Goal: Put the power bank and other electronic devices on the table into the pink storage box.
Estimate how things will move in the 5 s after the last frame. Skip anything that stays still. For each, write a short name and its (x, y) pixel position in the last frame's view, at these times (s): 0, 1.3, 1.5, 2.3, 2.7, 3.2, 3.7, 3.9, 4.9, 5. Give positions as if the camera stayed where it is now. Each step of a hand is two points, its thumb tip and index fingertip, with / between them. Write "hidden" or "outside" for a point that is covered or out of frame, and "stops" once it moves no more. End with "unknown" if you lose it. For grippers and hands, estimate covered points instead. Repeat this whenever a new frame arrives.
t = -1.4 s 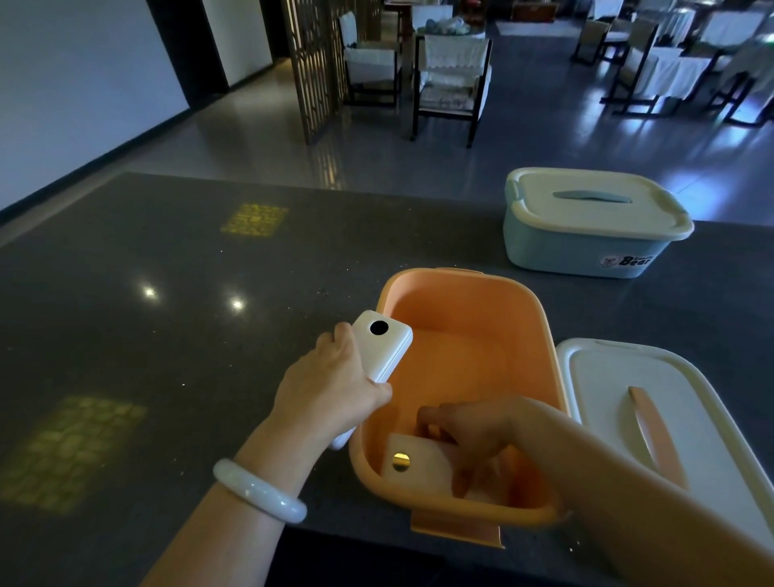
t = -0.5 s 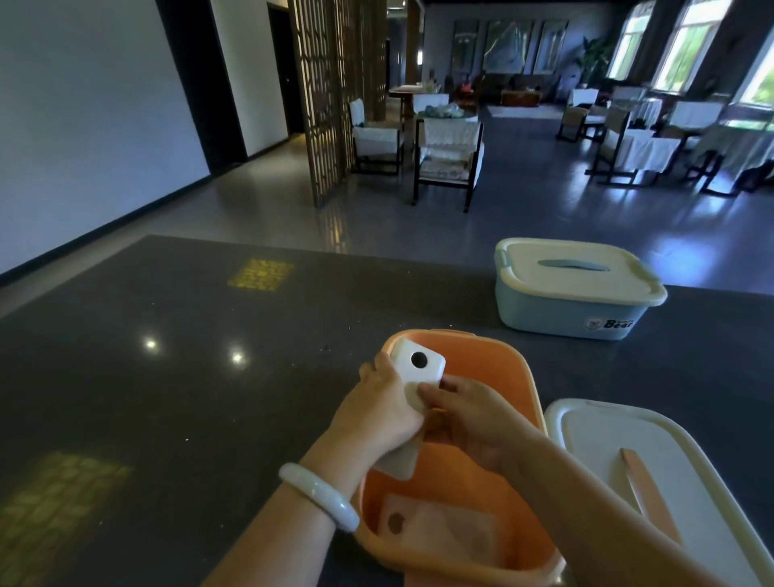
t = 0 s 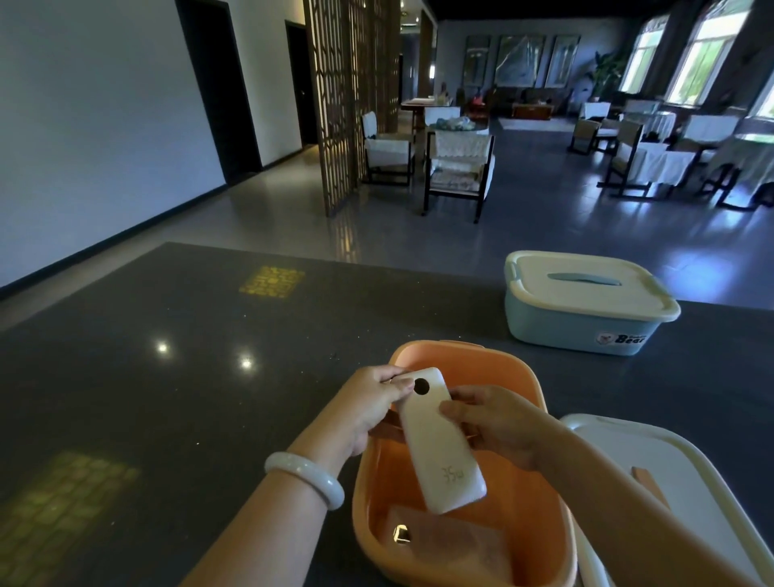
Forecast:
white power bank with round display: (439, 439) (438, 512) (444, 528) (445, 539) (449, 540) (451, 541) (452, 543) (455, 544) hidden hidden
left hand: (412, 377)/(414, 371) (388, 404)/(378, 373) (387, 404)/(378, 373) (386, 406)/(376, 375) (386, 406)/(376, 374) (386, 405)/(375, 374) (386, 406)/(376, 374) (389, 407)/(376, 373) outside outside
right hand: (435, 404)/(425, 399) (429, 535)/(422, 486) (435, 520)/(417, 479) (453, 546)/(417, 498) (459, 548)/(423, 502) (458, 550)/(424, 505) (457, 550)/(421, 502) (455, 536)/(423, 494) outside outside

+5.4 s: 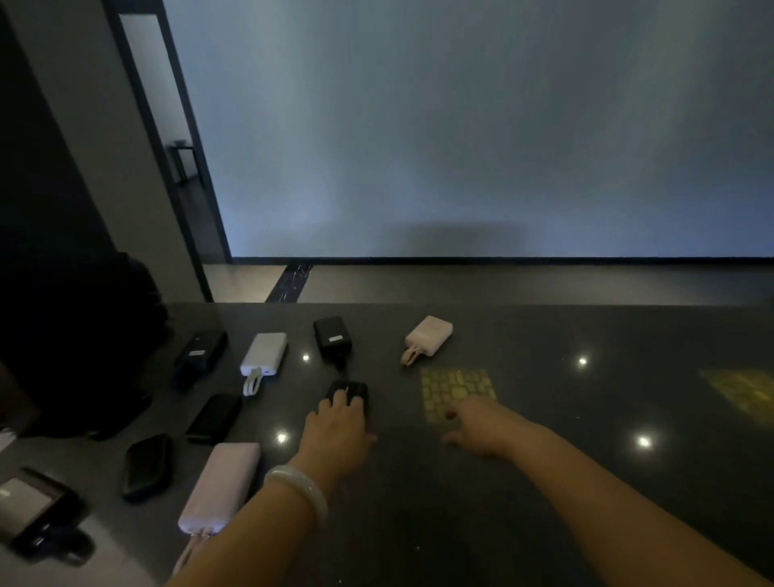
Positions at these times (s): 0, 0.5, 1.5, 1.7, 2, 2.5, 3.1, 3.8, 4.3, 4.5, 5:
small pink power bank with strap: (428, 335) (428, 335) (421, 375) (426, 401) (427, 411) (558, 447) outside outside outside outside outside
glossy black power bank with strap: (345, 401) (347, 392) (350, 390) (357, 412) (356, 424) (467, 436) outside hidden hidden hidden hidden
left hand: (376, 434)/(361, 397) (368, 405)/(343, 373) (368, 402)/(345, 367) (383, 428)/(346, 386) (376, 447)/(336, 416) (492, 461)/(454, 431) outside unknown
right hand: (442, 436)/(446, 413) (412, 362)/(437, 345) (413, 401)/(433, 354) (413, 427)/(444, 378) (415, 435)/(444, 400) (535, 480)/(575, 443) unknown

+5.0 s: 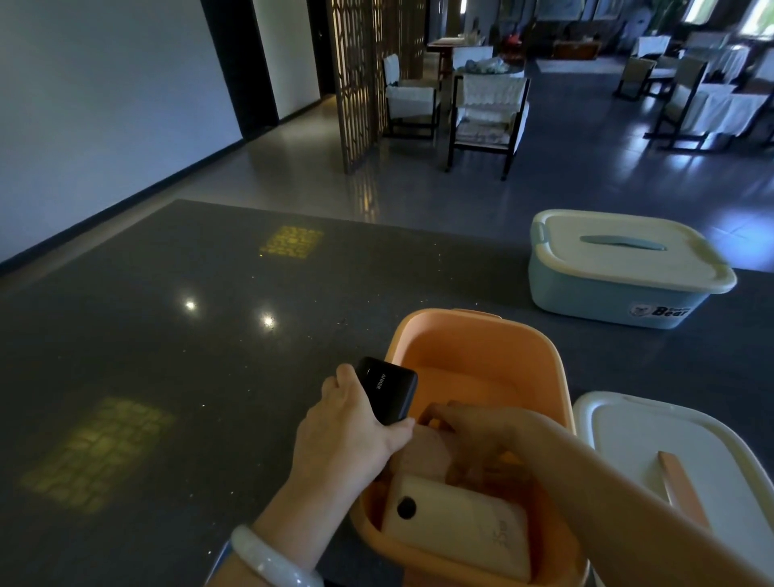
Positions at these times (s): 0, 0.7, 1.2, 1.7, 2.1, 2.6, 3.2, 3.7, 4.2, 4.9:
glossy black power bank with strap: (382, 398) (392, 387) (455, 368) (439, 358) (439, 395) (436, 404) (437, 407) (437, 407) (437, 414) hidden
left hand: (418, 409)/(363, 373) (444, 411)/(371, 368) (421, 326)/(429, 332) (412, 344)/(408, 332) (393, 368)/(404, 384) (383, 367)/(390, 386) (383, 368)/(393, 390) (389, 372)/(394, 387) (282, 414)/(249, 388) outside
right hand: (448, 481)/(418, 420) (425, 372)/(411, 381) (457, 327)/(438, 326) (430, 392)/(438, 338) (446, 420)/(439, 386) (436, 413)/(427, 377) (438, 418)/(423, 376) (444, 421)/(428, 384) (331, 344)/(319, 317) outside

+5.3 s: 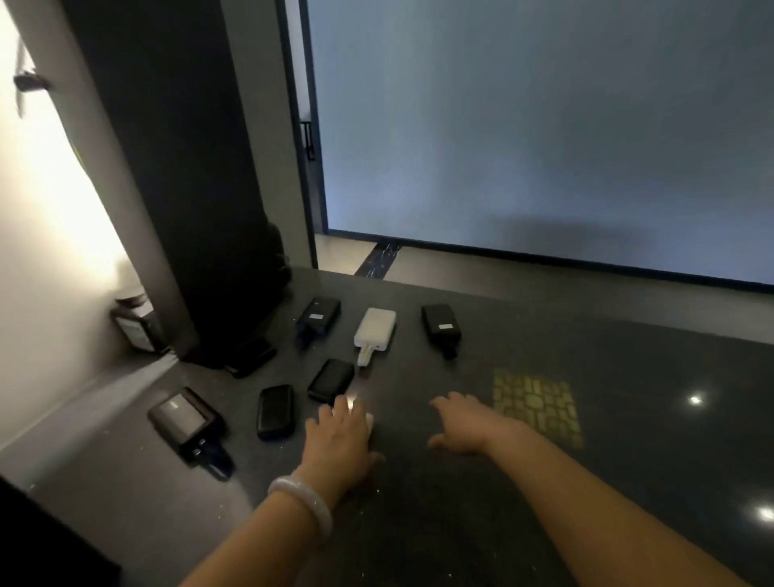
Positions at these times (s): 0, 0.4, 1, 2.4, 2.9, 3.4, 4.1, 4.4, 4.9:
large pink power bank with cable loop: (348, 433) (352, 436) (390, 379) (399, 444) (638, 493) hidden hidden hidden hidden
matte black power bank with white label: (441, 324) (441, 324) (439, 319) (490, 451) outside hidden hidden hidden hidden
left hand: (384, 451)/(361, 395) (377, 441)/(348, 399) (412, 380)/(389, 348) (424, 456)/(401, 404) (679, 525)/(649, 439) unknown
right hand: (426, 439)/(432, 399) (411, 410)/(422, 378) (427, 331)/(452, 311) (480, 475)/(514, 431) outside unknown

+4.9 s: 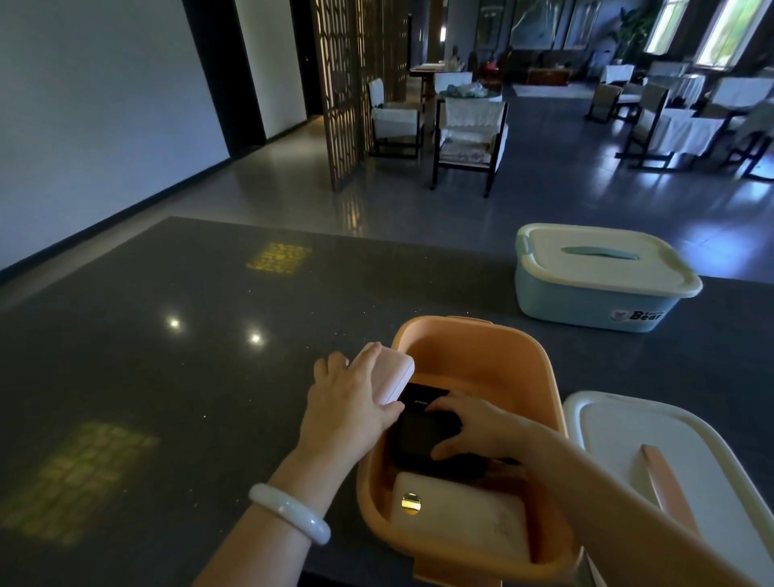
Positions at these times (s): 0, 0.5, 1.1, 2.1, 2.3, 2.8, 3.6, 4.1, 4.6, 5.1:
large pink power bank with cable loop: (381, 381) (382, 382) (381, 381) (442, 396) (442, 392) (442, 383) (441, 402) (438, 402) (438, 401) (427, 400)
left hand: (403, 395)/(373, 329) (404, 395)/(375, 328) (404, 393)/(375, 328) (410, 347)/(418, 355) (413, 345)/(421, 353) (403, 365)/(411, 356) (392, 365)/(380, 352) (392, 365)/(380, 351) (391, 365)/(379, 351) (398, 367)/(402, 362)
right hand: (429, 450)/(421, 404) (429, 458)/(419, 413) (422, 452)/(416, 415) (439, 369)/(430, 368) (416, 408)/(441, 353) (441, 402)/(431, 359) (431, 384)/(422, 378) (426, 381)/(417, 372) (425, 386)/(419, 377) (424, 360)/(420, 358)

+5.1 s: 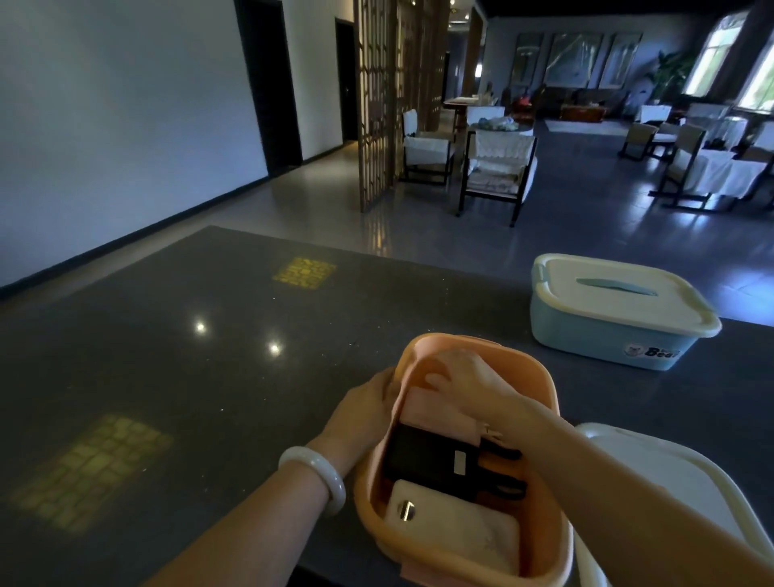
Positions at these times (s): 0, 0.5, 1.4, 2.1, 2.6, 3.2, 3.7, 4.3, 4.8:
white power bank with cable loop: hidden hidden hidden hidden outside outside outside (320, 377) (455, 386)
black power bank with label and dark blue strap: hidden hidden hidden hidden hidden hidden outside (221, 422) (371, 394)
left hand: (405, 376)/(409, 373) (93, 516)/(59, 464) unknown
right hand: (431, 373)/(427, 371) (170, 468)/(152, 428) unknown

